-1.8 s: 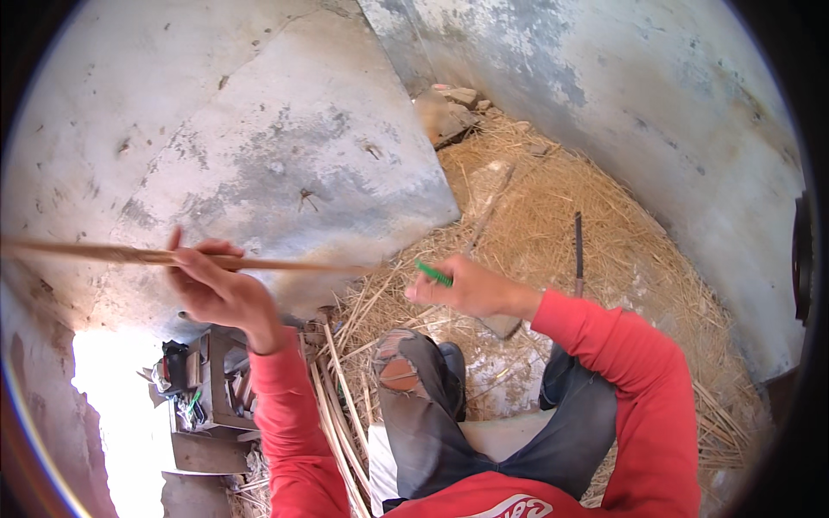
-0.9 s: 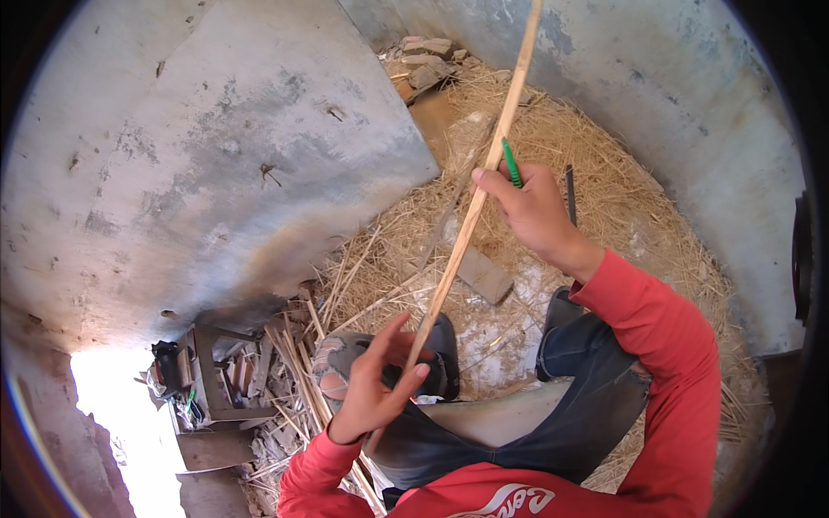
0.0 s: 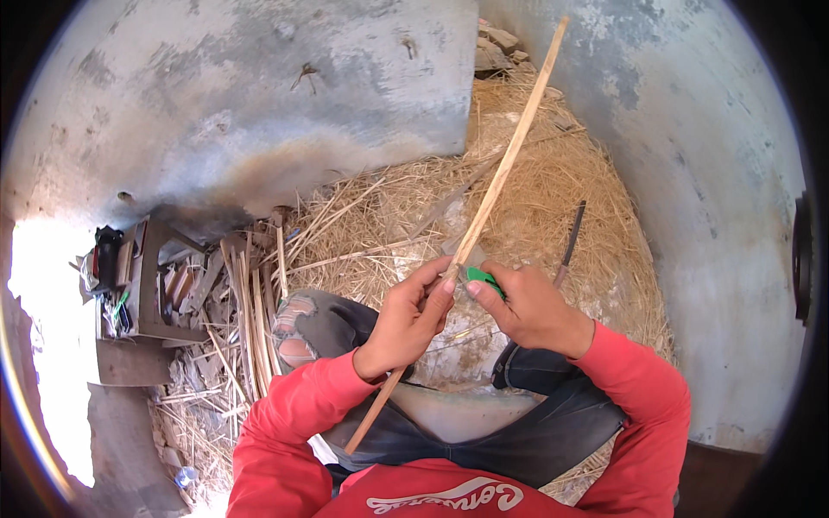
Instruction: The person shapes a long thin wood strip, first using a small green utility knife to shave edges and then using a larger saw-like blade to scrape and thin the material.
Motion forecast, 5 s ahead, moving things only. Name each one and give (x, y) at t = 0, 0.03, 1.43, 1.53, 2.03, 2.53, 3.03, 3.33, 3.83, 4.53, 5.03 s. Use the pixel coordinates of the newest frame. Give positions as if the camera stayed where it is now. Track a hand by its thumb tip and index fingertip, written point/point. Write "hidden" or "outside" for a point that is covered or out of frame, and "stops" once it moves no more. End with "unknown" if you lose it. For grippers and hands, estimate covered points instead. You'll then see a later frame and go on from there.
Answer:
long thin wood strip: (470, 240) (467, 244) (519, 289) (517, 265) (481, 245) (479, 283) (490, 260) (479, 253) (493, 278) (511, 307) (515, 304)
green utility knife: (487, 280) (484, 282) hidden hidden (500, 282) (493, 290) (487, 297) (492, 267) (583, 195) (627, 192) (647, 191)
left hand: (451, 285)/(457, 262) (449, 286)/(456, 263) (458, 351)/(474, 334) (455, 337)/(472, 319) (456, 292)/(472, 278) (456, 317)/(473, 303) (462, 307)/(474, 288) (458, 295)/(470, 274) (463, 321)/(476, 302) (468, 349)/(484, 330) (465, 353)/(482, 338)
right hand: (476, 286)/(485, 281) (472, 289)/(481, 284) (674, 204)/(667, 222) (664, 191)/(657, 212) (496, 289)/(496, 277) (547, 214)/(546, 226) (478, 306)/(489, 297) (483, 277)/(499, 275) (579, 192)/(577, 215) (643, 187)/(638, 203) (660, 200)/(656, 209)

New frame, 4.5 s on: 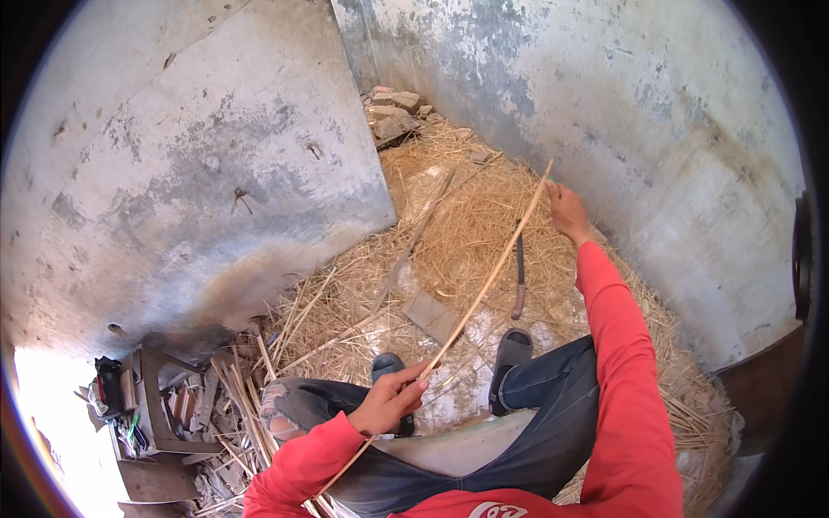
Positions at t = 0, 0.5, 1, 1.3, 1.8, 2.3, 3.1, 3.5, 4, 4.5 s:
long thin wood strip: (452, 338) (455, 334) (406, 317) (389, 319) (402, 338) (397, 322) (446, 299) (427, 311) (414, 326) (409, 336)
green utility knife: (539, 194) (563, 183) (578, 157) (437, 273) (442, 264) (425, 295) (485, 256) (456, 307) (456, 266) (460, 260)
left hand: (424, 384)/(437, 364) (424, 388)/(439, 372) (389, 364)/(399, 346) (384, 359)/(387, 337) (395, 376)/(398, 352) (391, 366)/(392, 341) (412, 388)/(426, 375) (413, 367)/(416, 342) (406, 365)/(408, 338) (398, 374)/(404, 348)
right hand: (547, 183)/(553, 198) (576, 184)/(579, 194) (573, 158)/(574, 170) (436, 276)/(446, 272) (429, 285)/(436, 278) (419, 306)/(430, 296) (461, 257)/(456, 263) (441, 318)/(451, 308) (444, 278)/(459, 275) (453, 258)/(464, 255)

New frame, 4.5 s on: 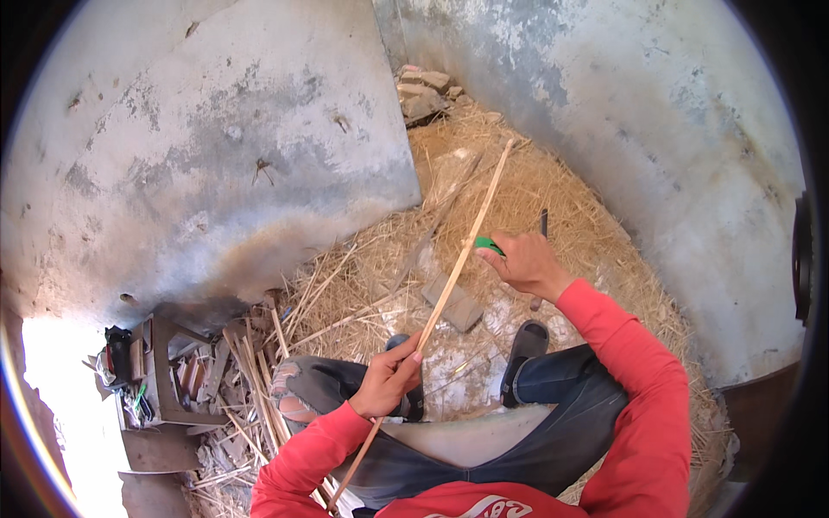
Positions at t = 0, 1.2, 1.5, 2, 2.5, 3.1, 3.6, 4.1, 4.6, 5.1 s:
long thin wood strip: (433, 320) (492, 280) (471, 275) (445, 275) (444, 299) (465, 306) (478, 290) (466, 284) (453, 280) (451, 279)
green utility knife: (491, 246) (573, 194) (526, 202) (451, 313) (485, 246) (523, 212) (554, 182) hidden hidden hidden
left hand: (419, 359)/(426, 332) (430, 368)/(449, 350) (427, 359)/(442, 339) (416, 353)/(425, 328) (412, 363)/(424, 341) (418, 381)/(430, 358) (426, 371)/(440, 350) (420, 370)/(432, 349) (411, 362)/(428, 345) (409, 360)/(428, 344)
right hand: (485, 243)/(495, 241) (546, 176)/(543, 190) (528, 209)/(529, 227) (446, 313)/(457, 305) (471, 259)/(481, 264) (558, 177)/(556, 190) (560, 182)/(561, 198) (500, 243)/(529, 269) (475, 266)/(494, 284) (481, 243)/(499, 268)

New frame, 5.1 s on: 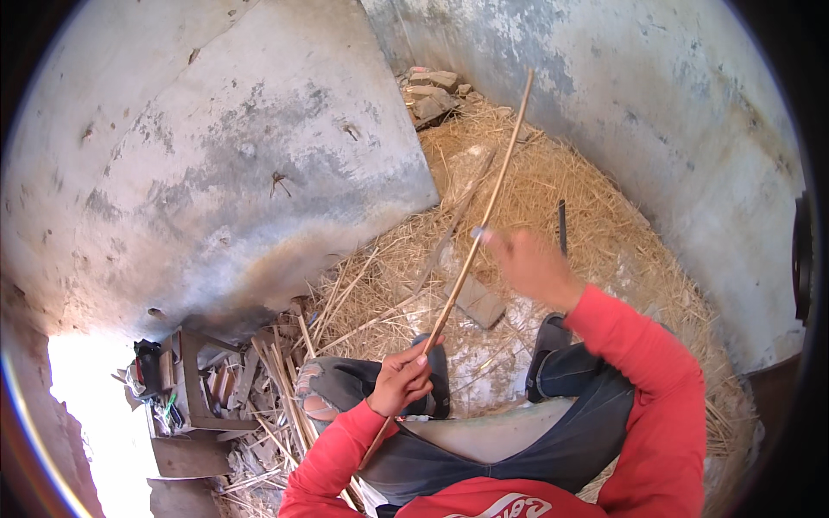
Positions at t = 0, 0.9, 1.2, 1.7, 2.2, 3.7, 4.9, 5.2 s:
long thin wood strip: (462, 276) (469, 266) (451, 271) (451, 271) (448, 298) (478, 303) (468, 322) (461, 310)
green utility knife: hidden (474, 293) (461, 342) (469, 309) (483, 256) (557, 187) (523, 218) (532, 232)
left hand: (424, 357)/(443, 341) (439, 353)/(442, 326) (436, 346)/(434, 319) (436, 346)/(433, 317) (438, 352)/(438, 326) (449, 372)/(455, 347) (456, 375)/(469, 346) (445, 355)/(458, 337)
right hand: (487, 238)/(509, 262) (457, 308)/(470, 308) (458, 345)/(463, 338) (459, 316)/(483, 316) (474, 267)/(491, 265) (559, 180)/(569, 190) (500, 211)/(495, 229) (514, 203)/(506, 223)

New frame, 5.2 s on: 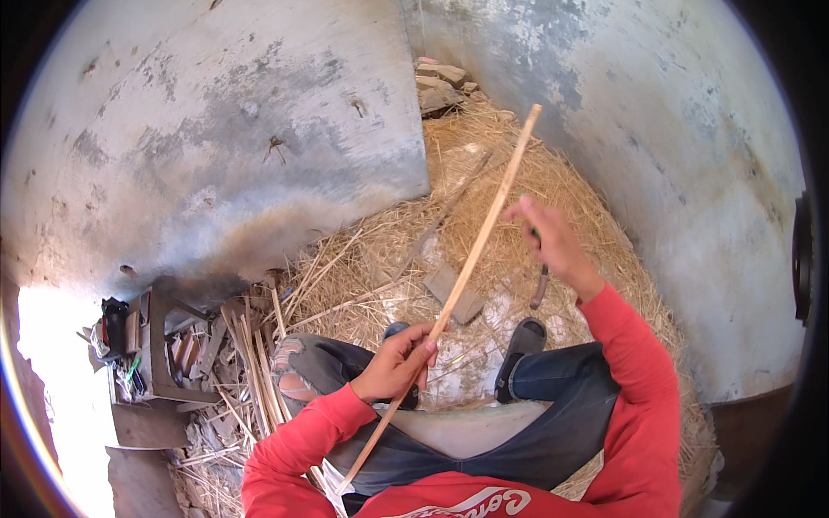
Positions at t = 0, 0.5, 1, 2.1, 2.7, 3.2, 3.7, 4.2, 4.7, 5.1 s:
long thin wood strip: (452, 300) (424, 293) (440, 316) (423, 302) (451, 326) (467, 300) (431, 306) (439, 316) (422, 305) (454, 318)
green utility knife: (534, 233) (439, 315) (541, 188) (452, 292) (558, 182) (517, 227) (453, 290) (494, 239) (448, 273) (561, 180)
left hand: (431, 344)/(445, 328) (413, 323)/(425, 310) (418, 351)/(433, 340) (418, 332)/(425, 311) (433, 359)/(445, 346) (428, 350)/(450, 339) (414, 336)/(434, 324) (415, 350)/(433, 337) (410, 339)/(426, 325) (426, 352)/(444, 339)
right hand: (521, 202)/(508, 221) (431, 324)/(457, 321) (533, 190)/(536, 199) (442, 305)/(462, 301) (563, 182)/(564, 185) (574, 172)/(566, 180) (451, 295)/(466, 297) (475, 263)/(488, 265) (460, 275)/(472, 269) (557, 180)/(566, 196)

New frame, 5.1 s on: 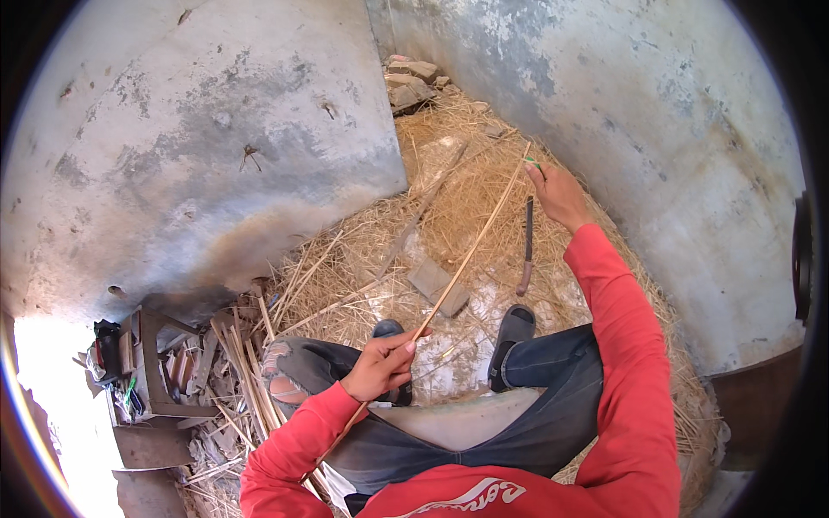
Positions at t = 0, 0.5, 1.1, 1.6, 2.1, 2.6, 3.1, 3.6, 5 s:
long thin wood strip: (435, 310) (435, 311) (393, 304) (380, 302) (382, 294) (397, 297) (397, 295) (399, 295) (405, 304)
green utility knife: (534, 164) (514, 204) (490, 250) (440, 277) (441, 321) (430, 333) (431, 341) (433, 341) (429, 296)
left hand: (410, 346)/(428, 332) (393, 364)/(411, 354) (385, 335)/(398, 316) (394, 327)/(397, 305) (394, 323)/(395, 333) (407, 328)/(410, 331) (408, 332)/(409, 332) (413, 336)/(411, 336) (399, 329)/(416, 320)
right hand: (529, 164)/(541, 180) (610, 163)/(612, 173) (491, 262)/(504, 248) (438, 290)/(454, 277) (440, 332)/(449, 311) (437, 344)/(451, 322) (437, 350)/(450, 330) (439, 352)/(450, 330) (423, 309)/(434, 297)

